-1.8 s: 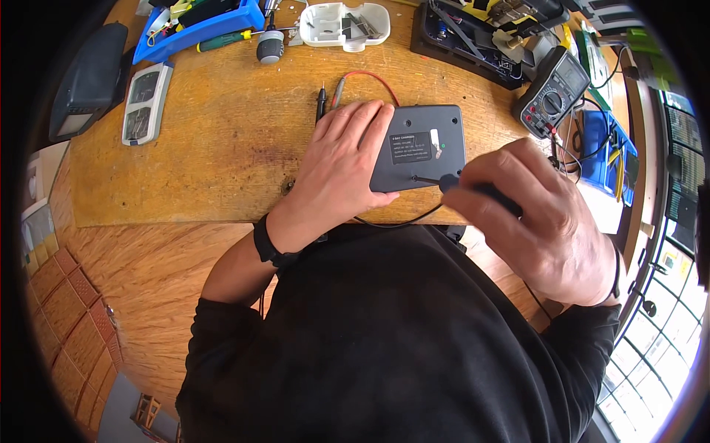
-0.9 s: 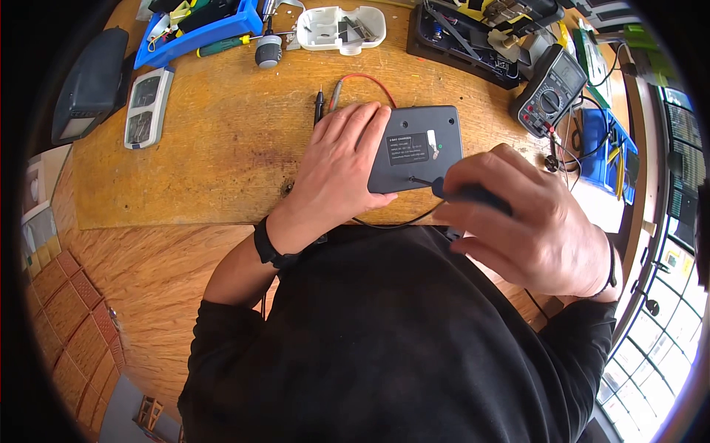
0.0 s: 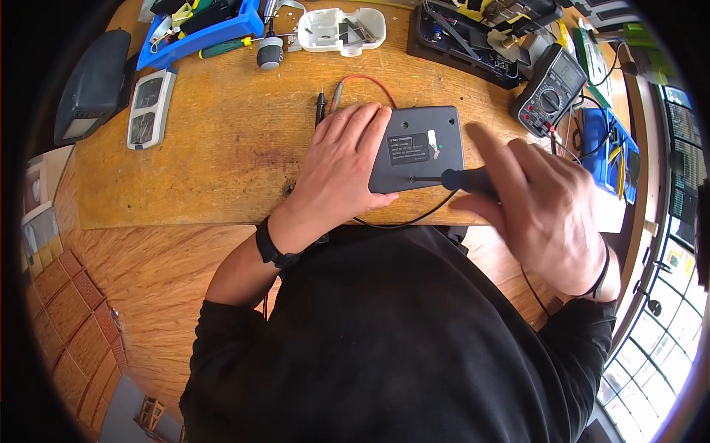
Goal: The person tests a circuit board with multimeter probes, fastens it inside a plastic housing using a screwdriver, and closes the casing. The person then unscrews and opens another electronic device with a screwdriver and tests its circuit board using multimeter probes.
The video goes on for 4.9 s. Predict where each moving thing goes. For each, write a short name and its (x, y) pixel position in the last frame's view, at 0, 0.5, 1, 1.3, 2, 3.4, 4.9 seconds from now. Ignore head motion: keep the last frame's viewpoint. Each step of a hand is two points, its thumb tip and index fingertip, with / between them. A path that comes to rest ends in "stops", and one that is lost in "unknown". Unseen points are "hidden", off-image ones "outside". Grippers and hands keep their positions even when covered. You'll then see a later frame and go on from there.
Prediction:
blue-handled screwdriver: (464, 179) (477, 168) (458, 118) (459, 119) (441, 111) (427, 120) (441, 113)
left hand: (388, 189)/(387, 108) (387, 189)/(388, 108) (388, 187)/(389, 110) (388, 187)/(389, 110) (371, 196)/(358, 104) (364, 195)/(357, 102) (364, 195)/(357, 102)
right hand: (482, 211)/(481, 170) (507, 185)/(496, 160) (482, 131)/(466, 95) (481, 129)/(467, 93) (455, 125)/(449, 93) (447, 138)/(443, 110) (462, 122)/(448, 81)

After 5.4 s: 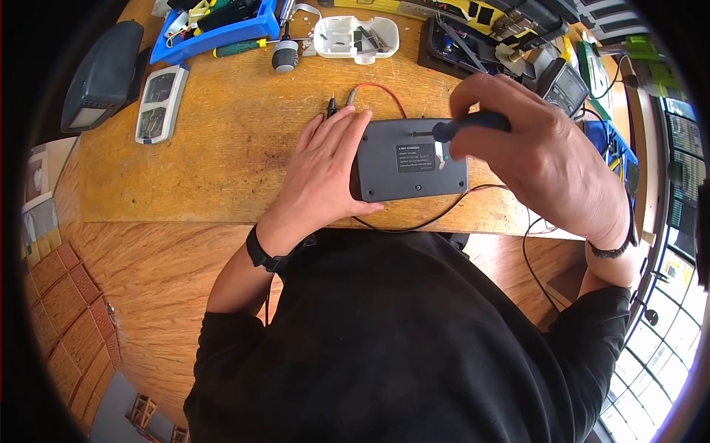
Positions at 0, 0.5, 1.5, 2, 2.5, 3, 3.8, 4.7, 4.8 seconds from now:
blue-handled screwdriver: (457, 127) (463, 120) (467, 186) (460, 203) (479, 182) (489, 137) stops
dark gray back cover with label: (414, 159) (414, 159) (414, 159) (414, 159) (414, 159) (414, 159) (409, 173) stops
right hand: (469, 148)/(460, 118) (489, 137)/(480, 114) (486, 199)/(480, 172) (471, 236)/(484, 202) (510, 192)/(509, 175) (501, 161)/(507, 147) (439, 215)/(464, 129) (434, 209)/(460, 126) (435, 209)/(458, 128)

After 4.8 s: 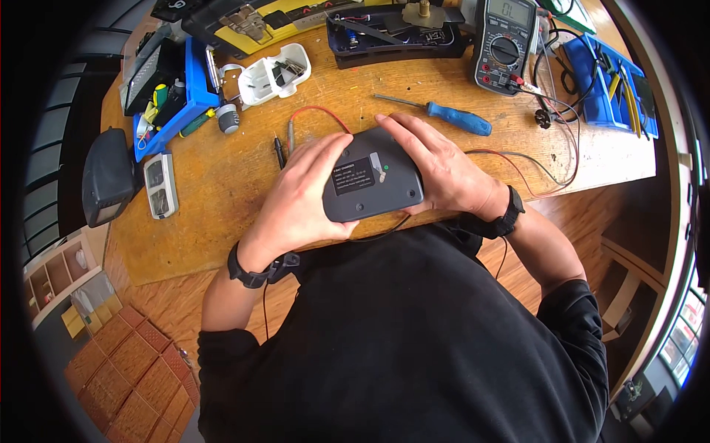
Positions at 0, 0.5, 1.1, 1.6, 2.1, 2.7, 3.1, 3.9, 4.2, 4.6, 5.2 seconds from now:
blue-handled screwdriver: (442, 112) (442, 112) (442, 112) (442, 112) (440, 97) (401, 143) (387, 141) (284, 154) (306, 126) (296, 143) (311, 149)
left hand: (350, 217)/(353, 137) (348, 215)/(350, 135) (345, 216)/(338, 132) (348, 213)/(326, 131) (352, 209)/(323, 134) stops
right hand: (404, 204)/(382, 118) (400, 203)/(387, 107) (399, 206)/(383, 107) (409, 205)/(385, 114) (455, 120)/(458, 98) (418, 160)/(413, 128) (401, 158)/(396, 127) (252, 158)/(306, 116) (297, 146)/(312, 106) (288, 136)/(265, 119) (339, 156)/(304, 129)

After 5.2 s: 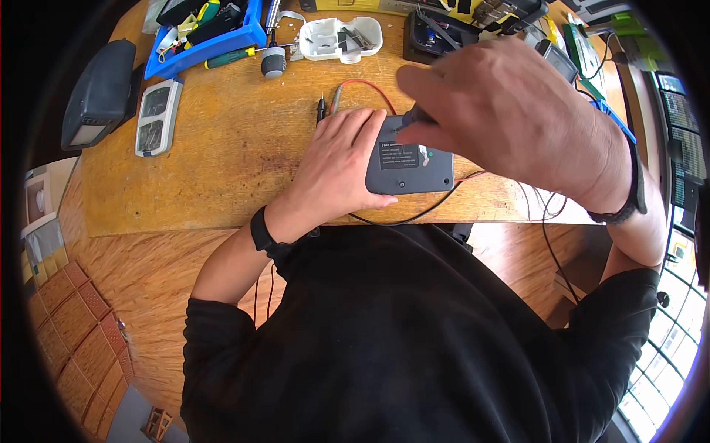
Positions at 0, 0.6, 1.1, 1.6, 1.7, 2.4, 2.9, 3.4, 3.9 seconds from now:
blue-handled screwdriver: (415, 116) (425, 129) (420, 108) (426, 110) (419, 122) (431, 113) (431, 119) (439, 110) (425, 125)
right hand: (445, 132)/(432, 95) (426, 150)/(418, 115) (436, 127)/(415, 93) (448, 130)/(424, 99) (443, 135)/(414, 103) (449, 137)/(408, 92) (453, 130)/(424, 93) (453, 138)/(423, 111) (472, 145)/(441, 119)

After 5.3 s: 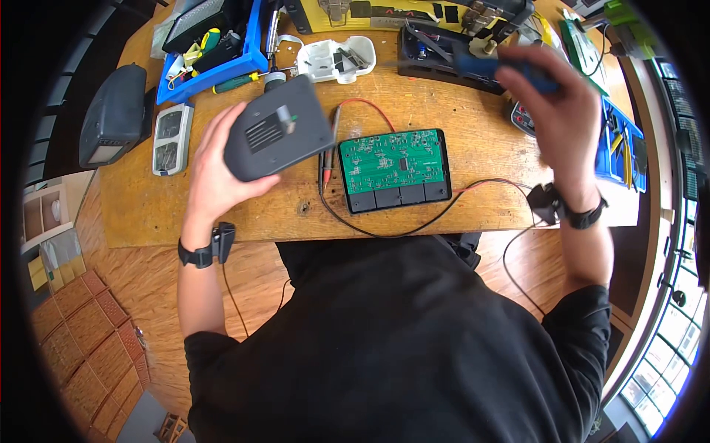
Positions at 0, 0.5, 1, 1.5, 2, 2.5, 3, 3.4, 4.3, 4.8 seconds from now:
blue-handled screwdriver: (479, 66) (478, 135) (469, 143) stops
dark gray back cover with label: (277, 130) (252, 140) stops
red and gray multimeter probe: (331, 153) (331, 153) (331, 153) (328, 132) (411, 138) (428, 129) (459, 133) (461, 132) (457, 137) (470, 140)
black multimeter probe: (322, 166) (322, 166) (322, 166) (327, 133) (408, 143) (392, 112) (440, 122) (443, 115) (435, 122) (420, 105)
left hand: (269, 175)/(246, 104) (239, 178)/(232, 112) (293, 161)/(279, 136) (327, 148)/(309, 138) (393, 157)/(386, 137) (369, 124)/(369, 115) (419, 139)/(406, 125) (411, 129)/(403, 117) (412, 135)/(404, 123) (390, 119)/(384, 111)
right hand: (499, 79)/(500, 59) (487, 147)/(492, 132) (475, 159)/(479, 138) (422, 175)/(426, 153) (434, 170)/(444, 126) (461, 150)/(462, 126) (477, 155)/(487, 139) (475, 163)/(491, 147) (473, 163)/(485, 148) (484, 165)/(500, 152)

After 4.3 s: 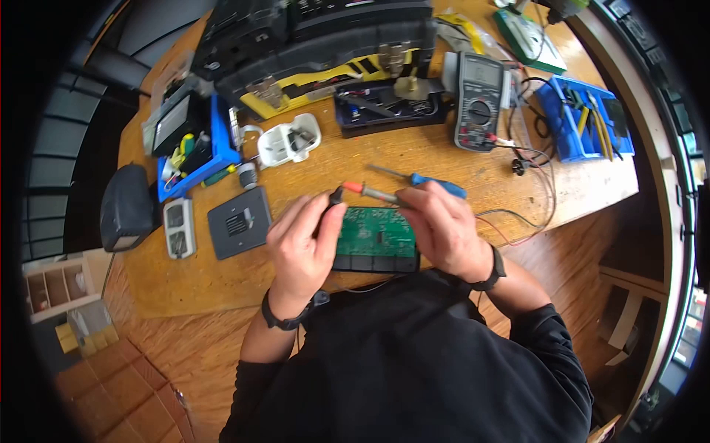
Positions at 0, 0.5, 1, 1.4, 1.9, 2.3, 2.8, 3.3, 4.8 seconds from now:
black housing with green circuit board: (374, 238) (374, 238) (378, 241) (359, 230) (342, 205) (360, 207) stops
red and gray multimeter probe: (377, 194) (387, 194) (436, 172) (508, 188) (611, 196) (553, 119) (486, 86) (474, 80) (402, 203)
black multimeter probe: (335, 198) (315, 188) hidden hidden hidden hidden (345, 265) (349, 264) (360, 206)
left hand: (340, 205)/(331, 197) (321, 196)/(316, 189) (364, 279)/(353, 200) (343, 271)/(327, 198) (331, 245)/(301, 182) (353, 259)/(330, 191) (371, 284)/(361, 249) (376, 281)/(364, 248) (366, 213)/(366, 200)
right hand: (401, 211)/(401, 197) (411, 210)/(414, 196) (450, 197)/(454, 169) (498, 209)/(490, 209) (598, 215)/(595, 206) (537, 149)/(530, 128) (493, 126)/(480, 94) (480, 122)/(473, 90) (430, 225)/(419, 193)

